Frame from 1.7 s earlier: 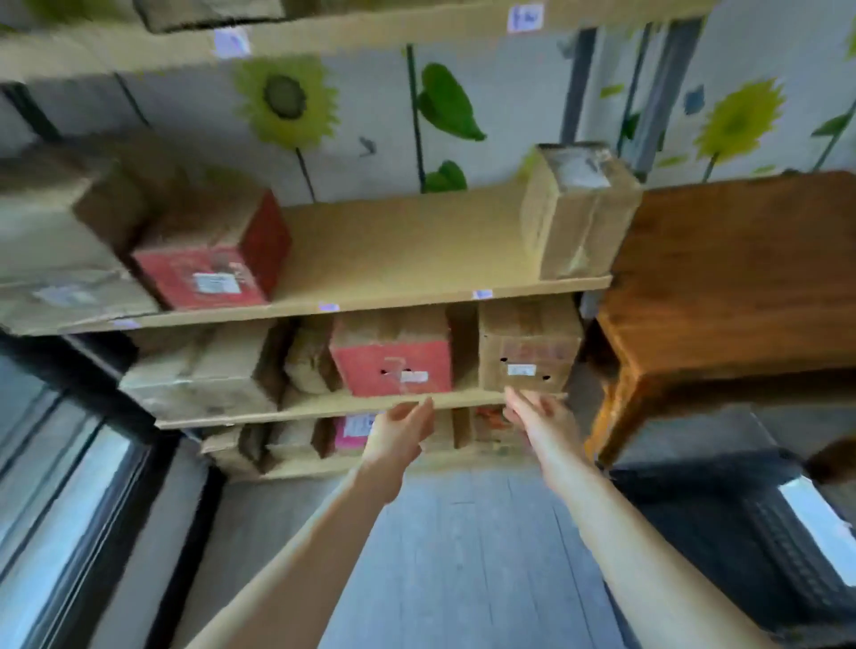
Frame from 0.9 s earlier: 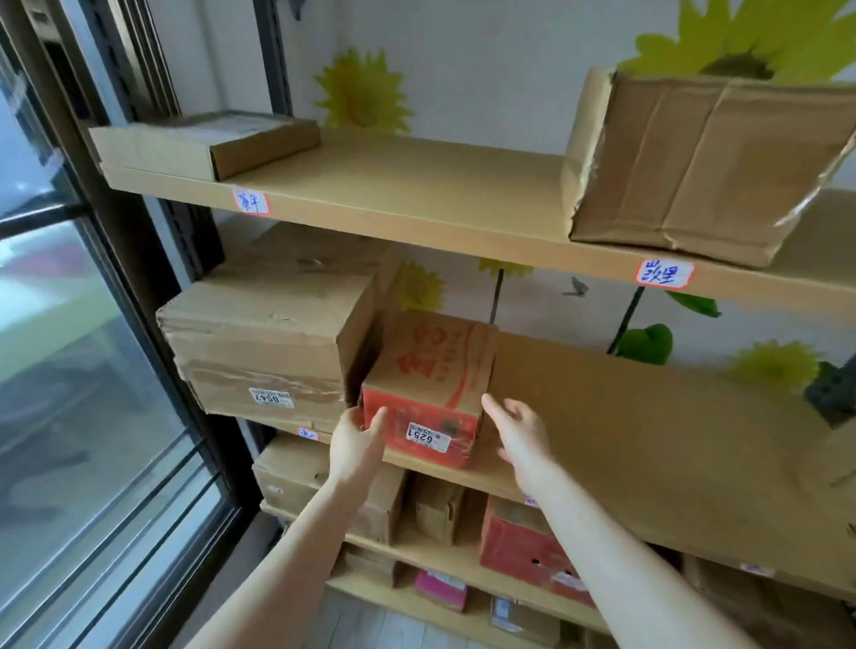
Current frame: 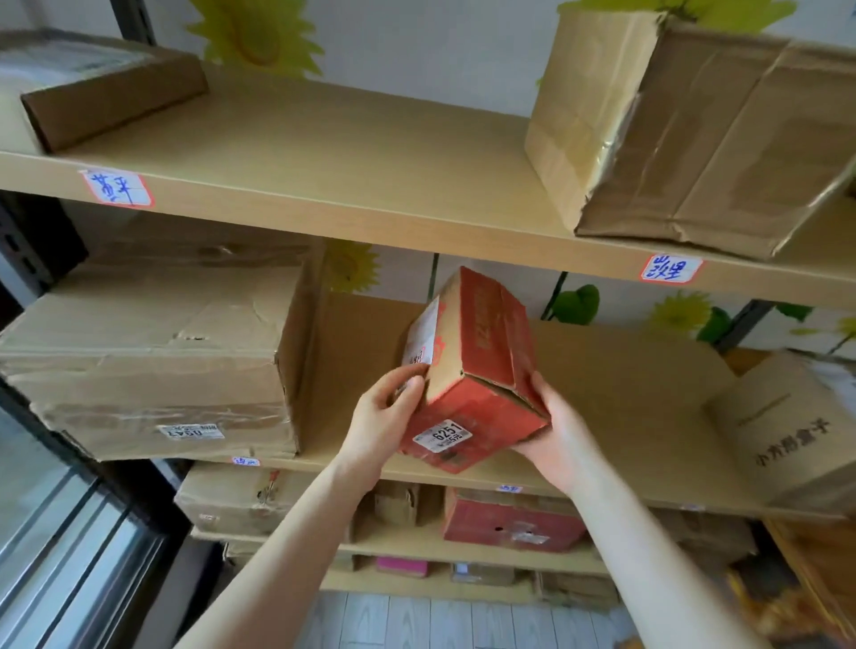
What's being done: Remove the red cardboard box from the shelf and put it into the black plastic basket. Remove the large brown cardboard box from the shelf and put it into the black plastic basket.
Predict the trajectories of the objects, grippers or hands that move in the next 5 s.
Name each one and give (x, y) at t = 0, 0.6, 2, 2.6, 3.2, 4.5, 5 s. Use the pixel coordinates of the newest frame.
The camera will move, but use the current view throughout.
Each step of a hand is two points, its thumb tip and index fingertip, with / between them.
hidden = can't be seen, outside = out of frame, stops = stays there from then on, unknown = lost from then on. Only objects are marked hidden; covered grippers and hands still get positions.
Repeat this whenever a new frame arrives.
small red and brown cardboard box: (471, 371) (431, 383) outside outside outside hidden hidden
large taped brown box labeled 0947: (167, 341) (167, 341) (167, 341) (167, 341) (167, 341) (167, 341) (206, 347)
left hand: (418, 377)/(423, 366) (360, 371)/(358, 373) outside outside outside (257, 527)/(256, 516) (25, 359)/(34, 378)
right hand: (525, 374)/(503, 369) (512, 432)/(504, 399) outside outside outside (380, 494)/(391, 466) (261, 315)/(290, 316)

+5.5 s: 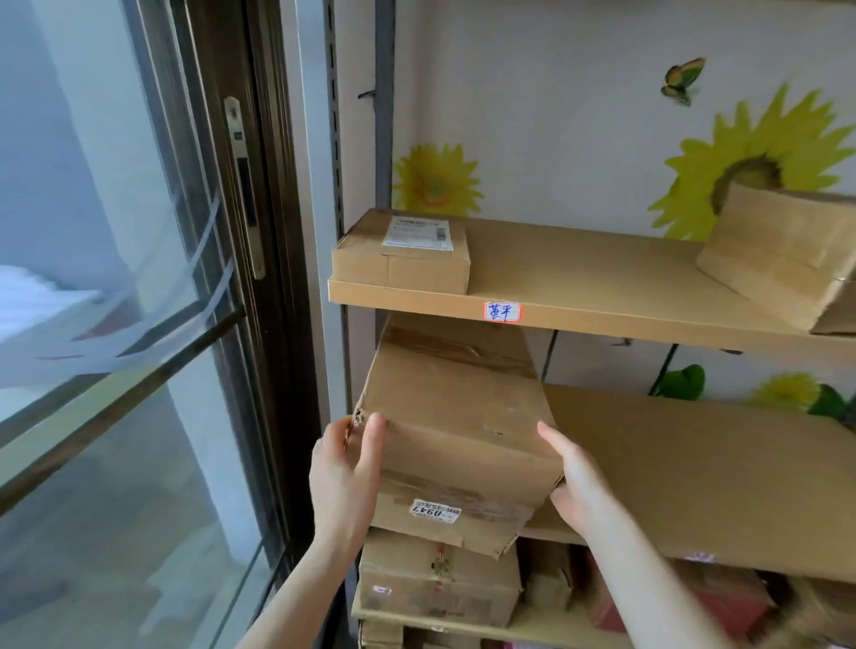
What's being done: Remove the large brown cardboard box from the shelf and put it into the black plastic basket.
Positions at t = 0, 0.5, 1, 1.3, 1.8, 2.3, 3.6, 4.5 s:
large taped brown box labeled 0947: (455, 431) (476, 454) (522, 476) (470, 463) (479, 461) (474, 438) (445, 462) (445, 462)
large brown box with black printed symbols: (439, 578) (439, 578) (439, 578) (439, 578) (439, 578) (439, 578) (440, 556) (415, 630)
left hand: (377, 415)/(375, 420) (487, 450)/(478, 428) (444, 452)/(457, 426) (499, 499)/(506, 478) (397, 489)/(354, 461) (385, 446)/(395, 457) (375, 558)/(368, 568) outside
right hand: (531, 427)/(528, 422) (590, 524)/(577, 518) (610, 468)/(586, 455) (604, 517)/(578, 503) (612, 542)/(597, 524) (563, 539)/(555, 533) (506, 573)/(526, 568) outside

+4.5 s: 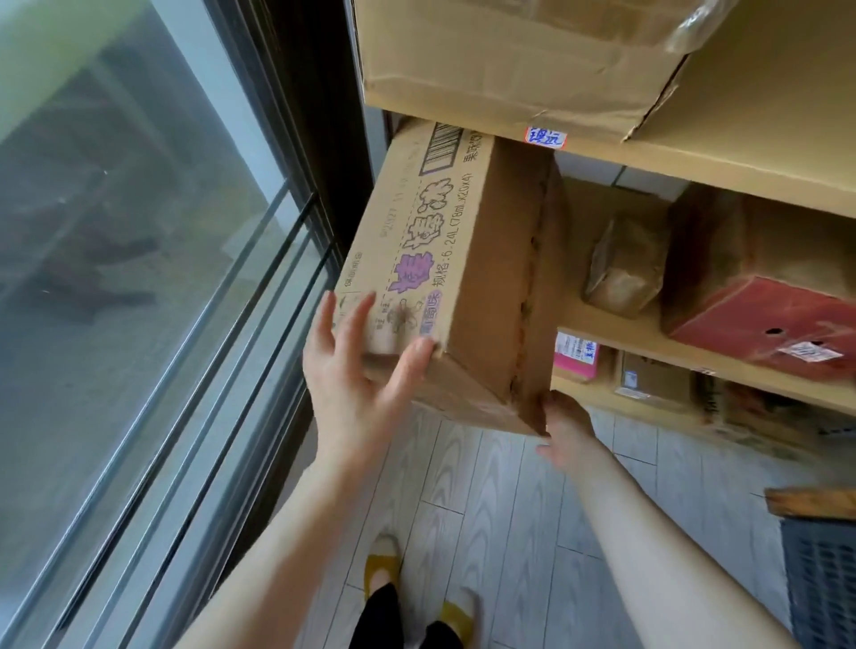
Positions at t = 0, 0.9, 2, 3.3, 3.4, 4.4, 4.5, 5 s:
large brown box with black printed symbols: (455, 274) (502, 294) (472, 347) outside outside outside outside outside
left hand: (430, 337)/(373, 287) (422, 351)/(446, 339) (362, 365)/(339, 397) outside outside outside outside outside
right hand: (539, 394)/(535, 395) (598, 360)/(546, 353) (592, 407)/(542, 420) outside outside outside outside outside

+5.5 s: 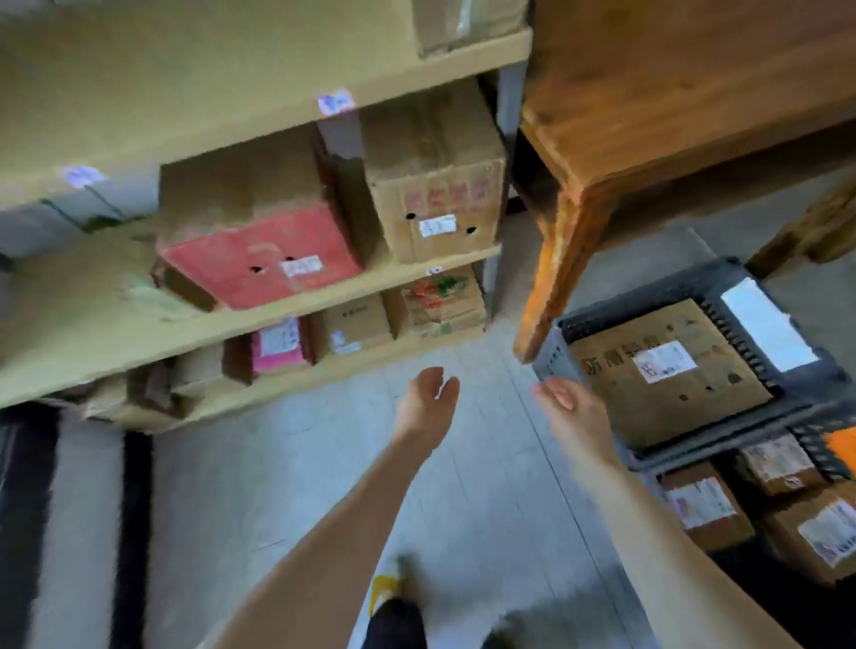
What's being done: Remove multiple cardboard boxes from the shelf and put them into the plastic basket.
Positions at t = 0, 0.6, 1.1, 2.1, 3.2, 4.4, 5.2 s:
small taped brown parcel: (167, 288) (167, 288) (158, 273) (160, 284) (144, 288) stops
large red and brown cardboard box: (257, 221) (257, 221) (257, 221) (257, 221) (261, 224) (211, 281) (274, 274)
left hand: (452, 379)/(442, 371) (37, 411)/(41, 416) (113, 294)/(133, 307) (138, 299)/(135, 304) (183, 241)/(192, 253) (215, 339)/(209, 319) (185, 320)/(195, 341)
right hand: (534, 386)/(537, 387) (111, 394)/(138, 388) (154, 280)/(187, 276) (179, 296)/(184, 283) (304, 193)/(331, 202) (246, 266)/(276, 270) (386, 276)/(389, 270)

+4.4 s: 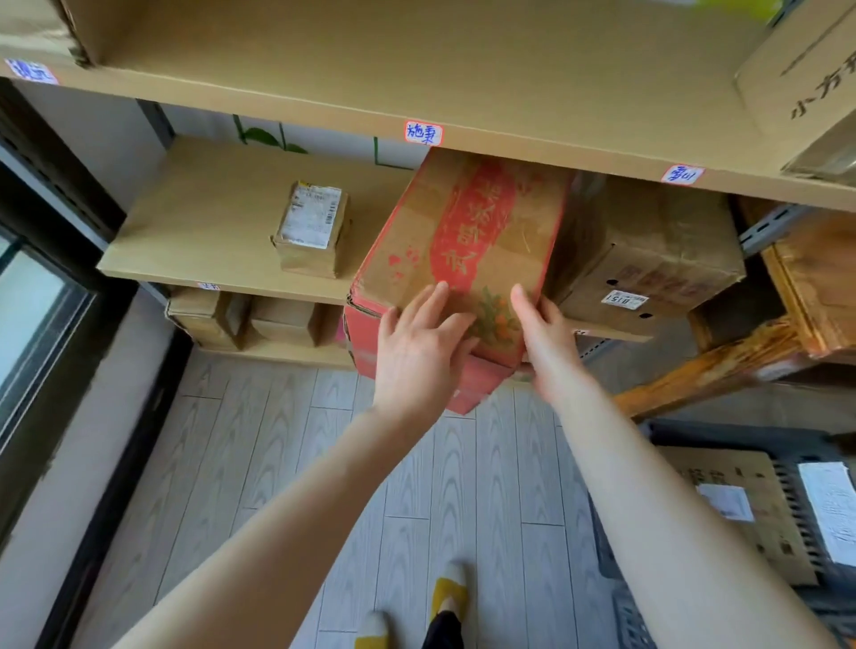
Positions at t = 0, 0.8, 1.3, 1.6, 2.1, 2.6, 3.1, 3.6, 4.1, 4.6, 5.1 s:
large red and brown cardboard box: (455, 274) (483, 285) (439, 303) (436, 360) (693, 521) (802, 519) (812, 517) (785, 508) stops
brown box with purple print and holes: (642, 254) (642, 254) (642, 254) (642, 254) (642, 254) (642, 254) (642, 254) (642, 254) (642, 254) (555, 261) (558, 261)
left hand: (469, 343)/(462, 318) (402, 297)/(382, 314) (365, 307)/(336, 338) (349, 355)/(303, 366) (672, 434)/(626, 401) (773, 458)/(746, 427) (767, 463)/(743, 435) (656, 394)/(622, 374) (604, 277)/(561, 262) (629, 244)/(616, 218) (523, 247)/(484, 242)
right hand: (514, 282)/(512, 290) (602, 340)/(593, 330) (536, 337)/(516, 347) (544, 389)/(498, 399) (783, 608)/(722, 600) (847, 582)/(799, 582) (828, 571)/(807, 585) (726, 425)/(715, 433) (710, 295)/(701, 318) (638, 299)/(621, 300) (630, 261)/(614, 276)

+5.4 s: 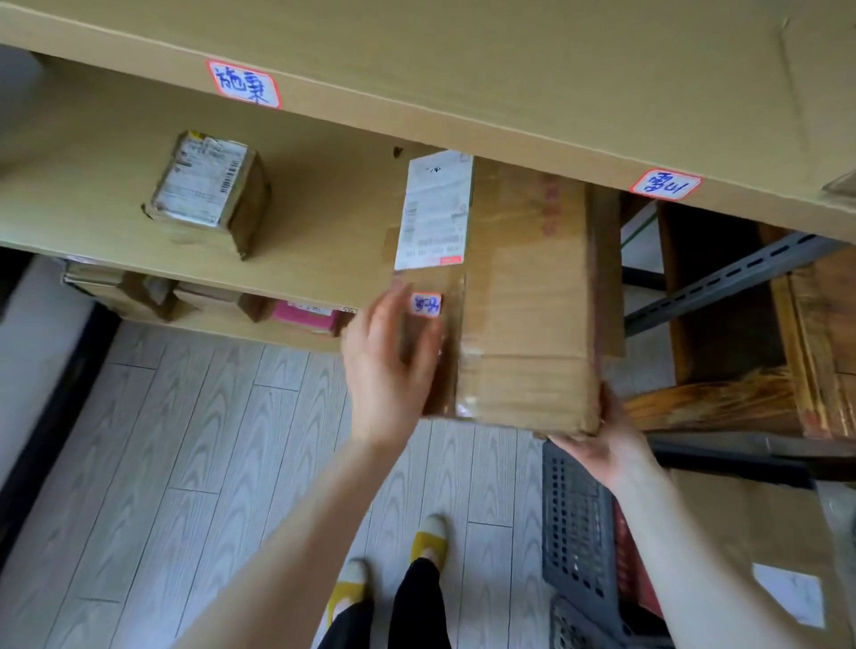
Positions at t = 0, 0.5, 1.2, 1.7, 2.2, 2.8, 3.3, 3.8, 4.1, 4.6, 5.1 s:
brown box with purple print and holes: (498, 294) (539, 298) (627, 260) (592, 301) stops
brown box with green and red print: (516, 363) (516, 363) (516, 363) (502, 349) (489, 339) (512, 354) (501, 352) stops
left hand: (441, 319)/(413, 294) (461, 364)/(454, 326) (573, 211)/(578, 225) (454, 360)/(458, 372) (472, 361)/(475, 351) (480, 374)/(471, 378) (460, 366)/(460, 368) (462, 351)/(465, 350) (441, 349)/(442, 341) (371, 325)/(371, 329) (401, 333)/(403, 327)
right hand: (594, 382)/(567, 378) (581, 410)/(534, 424) (678, 334)/(615, 342) (531, 374)/(534, 377) (512, 384)/(506, 384) (552, 386)/(534, 380) (547, 391)/(530, 388) (526, 375)/(518, 376) (478, 375)/(473, 373) (429, 333)/(436, 320) (408, 326)/(407, 317)

